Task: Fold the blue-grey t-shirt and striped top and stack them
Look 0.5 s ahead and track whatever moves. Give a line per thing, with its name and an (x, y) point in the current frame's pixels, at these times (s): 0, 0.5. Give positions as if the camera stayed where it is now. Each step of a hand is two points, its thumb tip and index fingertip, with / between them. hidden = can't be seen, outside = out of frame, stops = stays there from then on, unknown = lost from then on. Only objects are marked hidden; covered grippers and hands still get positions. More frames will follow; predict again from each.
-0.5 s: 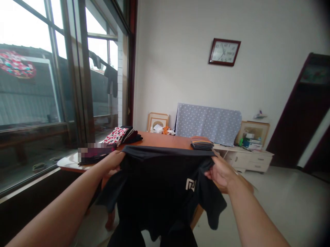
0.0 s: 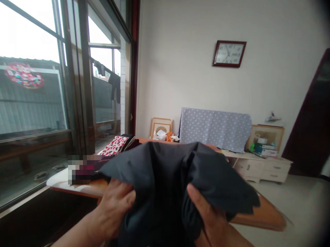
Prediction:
dark blue-grey t-shirt: (168, 189) (167, 158)
right hand: (189, 215)/(190, 190) (184, 137)/(189, 123)

